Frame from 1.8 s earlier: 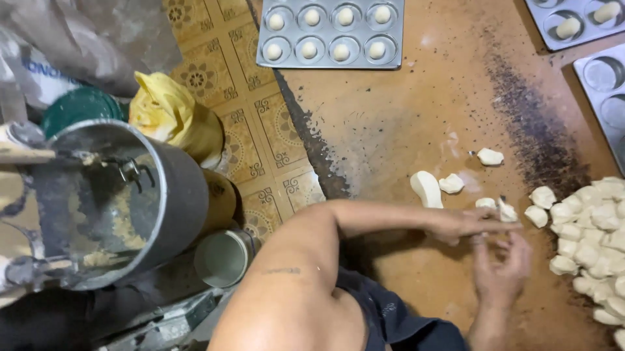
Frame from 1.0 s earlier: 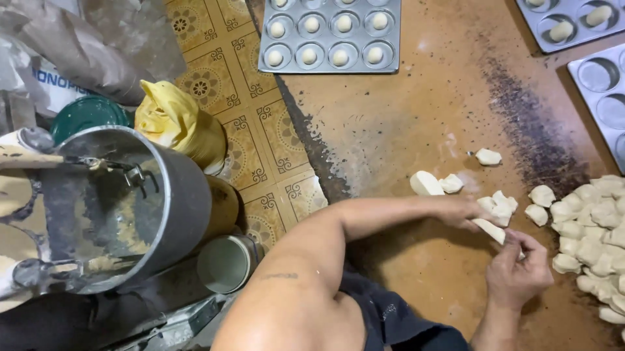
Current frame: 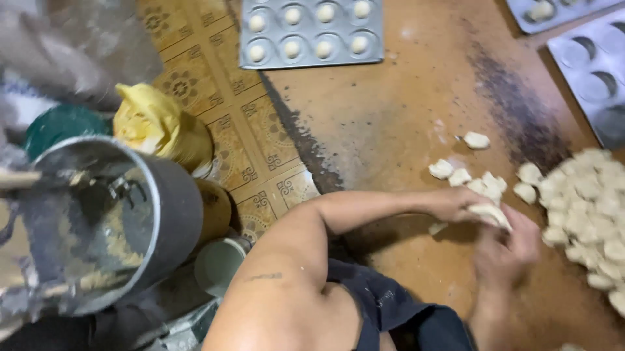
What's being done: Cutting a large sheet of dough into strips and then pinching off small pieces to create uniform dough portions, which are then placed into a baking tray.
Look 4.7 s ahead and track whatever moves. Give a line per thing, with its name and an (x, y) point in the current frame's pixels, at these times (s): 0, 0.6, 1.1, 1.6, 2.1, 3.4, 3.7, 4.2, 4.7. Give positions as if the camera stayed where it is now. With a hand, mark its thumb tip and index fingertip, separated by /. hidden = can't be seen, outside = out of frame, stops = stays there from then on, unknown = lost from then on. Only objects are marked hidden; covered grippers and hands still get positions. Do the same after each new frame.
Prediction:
dough strip: (485, 214) (475, 224) (479, 213) (438, 256) (434, 205) (443, 267) (464, 239) (467, 190) (545, 143)
bunch of dough pieces: (478, 182) (478, 182) (478, 182) (478, 182) (478, 182) (478, 182) (478, 182) (478, 182) (559, 161)
left hand: (480, 223)/(503, 223) (455, 225)/(511, 207) (458, 254)/(489, 229) (443, 259)/(436, 255) (465, 152)/(460, 155) (443, 267)/(442, 267) (448, 237)/(497, 235) (462, 222)/(471, 207) (531, 168)/(556, 145)
right hand: (493, 219)/(505, 216) (469, 225)/(479, 220) (454, 232)/(499, 220) (464, 230)/(475, 241) (431, 225)/(468, 203) (469, 237)/(474, 246) (451, 232)/(467, 228) (464, 219)/(509, 218) (543, 190)/(607, 179)

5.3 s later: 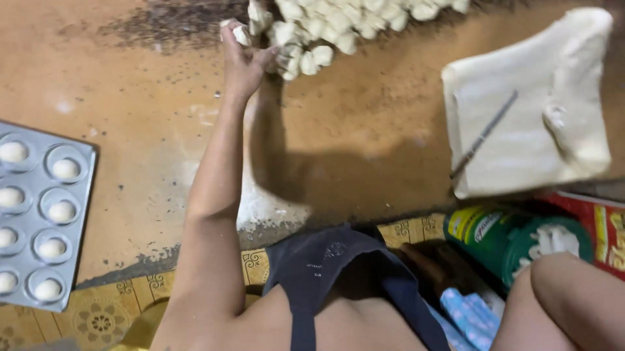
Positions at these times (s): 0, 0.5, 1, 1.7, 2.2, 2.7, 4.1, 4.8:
knife: (483, 135) (490, 142) (514, 127) (481, 117) (483, 204) hidden (509, 230) hidden
dough strip: (240, 35) (314, 113) (437, 76) (448, 81) hidden hidden hidden hidden
left hand: (276, 49)/(247, 30) (333, 122)/(319, 106) (449, 86)/(443, 75) (452, 88)/(449, 80) (433, 98)/(430, 99) (434, 87)/(438, 76) (436, 86)/(439, 74) (440, 88)/(442, 80)
right hand: (442, 94)/(448, 82) (487, 164)/(495, 158) (526, 161)/(517, 159) (498, 153)/(499, 119) (484, 224)/(489, 196) (497, 135)/(496, 105) (528, 266)/(522, 238) (536, 112)/(528, 92)

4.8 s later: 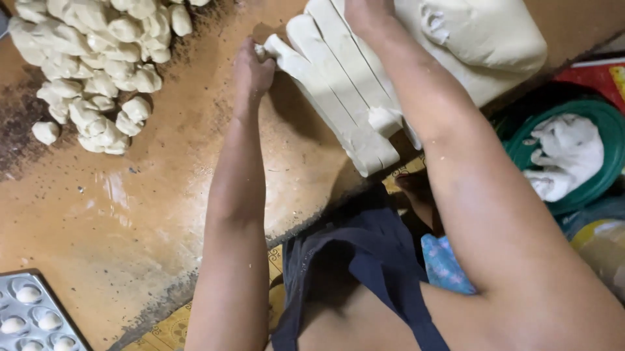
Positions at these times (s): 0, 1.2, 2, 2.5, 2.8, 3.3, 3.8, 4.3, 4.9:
dough strip: (327, 109) (208, 252) (199, 172) (129, 249) (77, 316) (125, 246) (142, 229) (118, 269) (123, 252)
left hand: (267, 61)/(264, 50) (94, 340)/(65, 339) (219, 237)/(214, 211) (233, 192)/(221, 175) (159, 198)/(146, 172) (214, 217)/(211, 211) (216, 186)/(213, 191) (183, 192)/(174, 174) (191, 177)/(169, 153)
right hand: (393, 28)/(371, 8) (310, 168)/(296, 159) (261, 129)/(276, 113) (161, 217)/(164, 221) (126, 220)/(91, 205) (205, 160)/(214, 134) (182, 184)/(191, 174) (164, 206)/(159, 198) (169, 198)/(153, 192)

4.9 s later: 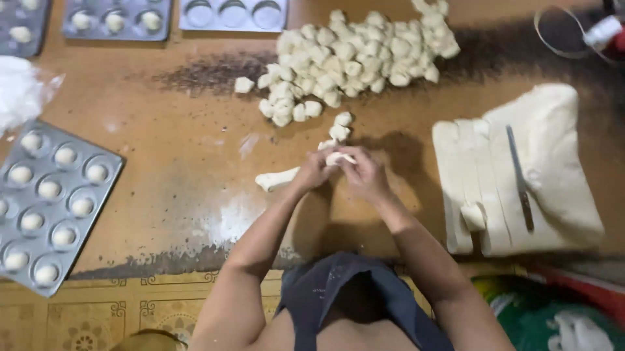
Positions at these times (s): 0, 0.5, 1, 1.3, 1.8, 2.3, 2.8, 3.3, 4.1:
dough strip: (287, 177) (286, 181) (272, 181) (277, 182) (318, 164) (317, 164) (341, 196) (344, 166) (346, 206)
left hand: (336, 167)/(342, 143) (334, 175)/(335, 132) (337, 177)/(337, 160) (329, 172)/(335, 158) (326, 171)/(324, 143) (329, 186)/(330, 159) (351, 195)/(356, 192) (346, 168)/(347, 162) (350, 201)/(352, 198)
right hand: (335, 166)/(334, 154) (327, 168)/(328, 147) (344, 165)/(347, 137) (326, 163)/(330, 154) (319, 171)/(318, 164) (325, 176)/(334, 144) (345, 172)/(351, 160) (330, 160)/(339, 158) (337, 164)/(352, 154)

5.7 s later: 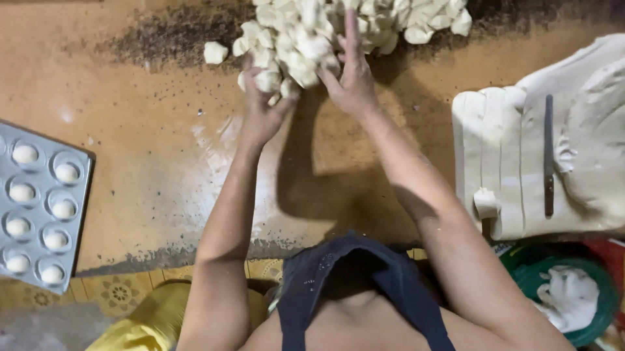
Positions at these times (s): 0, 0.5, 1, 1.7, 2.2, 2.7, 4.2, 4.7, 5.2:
dough strip: (469, 161) (465, 157) (481, 189) (261, 189) (261, 178) (273, 157) (279, 153) (271, 148) (271, 142)
bunch of dough pieces: (298, 60) (298, 81) hidden hidden hidden hidden hidden hidden hidden
left hand: (293, 99)/(273, 72) (374, 188)/(376, 166) (433, 203)/(440, 172) (360, 227)/(360, 194) (350, 179)/(343, 152) (332, 191)/(332, 148) (332, 166)/(337, 154) (320, 172)/(328, 142) (315, 170)/(320, 133)
right hand: (317, 74)/(337, 27) (438, 88)/(472, 59) (522, 185)/(531, 193) (316, 230)/(333, 227) (322, 189)/(325, 166) (331, 170)/(339, 142) (324, 161)/(326, 151) (313, 175)/(316, 166) (318, 164)/(327, 137)

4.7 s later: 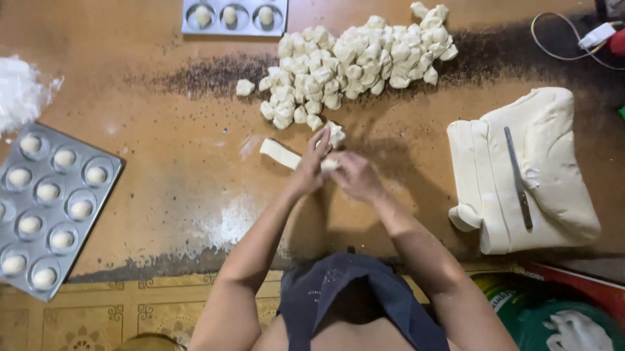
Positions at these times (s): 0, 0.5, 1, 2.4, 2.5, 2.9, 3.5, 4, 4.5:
dough strip: (289, 158) (289, 154) (294, 163) (319, 163) (316, 172) (342, 197) (346, 198) (336, 161) (317, 158)
bunch of dough pieces: (331, 133) (331, 133) (331, 133) (331, 133) (331, 133) (331, 133) (331, 133) (331, 133) (331, 120)
left hand: (329, 179)/(338, 148) (324, 178)/(331, 143) (335, 188)/(337, 175) (318, 184)/(322, 145) (320, 183)/(328, 142) (348, 196)/(354, 188) (348, 195)/(344, 197) (334, 174)/(339, 164) (319, 165)/(313, 137)
right hand: (324, 177)/(327, 169) (327, 173)/(336, 151) (335, 167)/(349, 148) (318, 171)/(328, 155) (316, 176)/(319, 173) (340, 163)/(352, 148) (339, 161)/(353, 161) (324, 161)/(329, 155) (339, 160)/(354, 119)

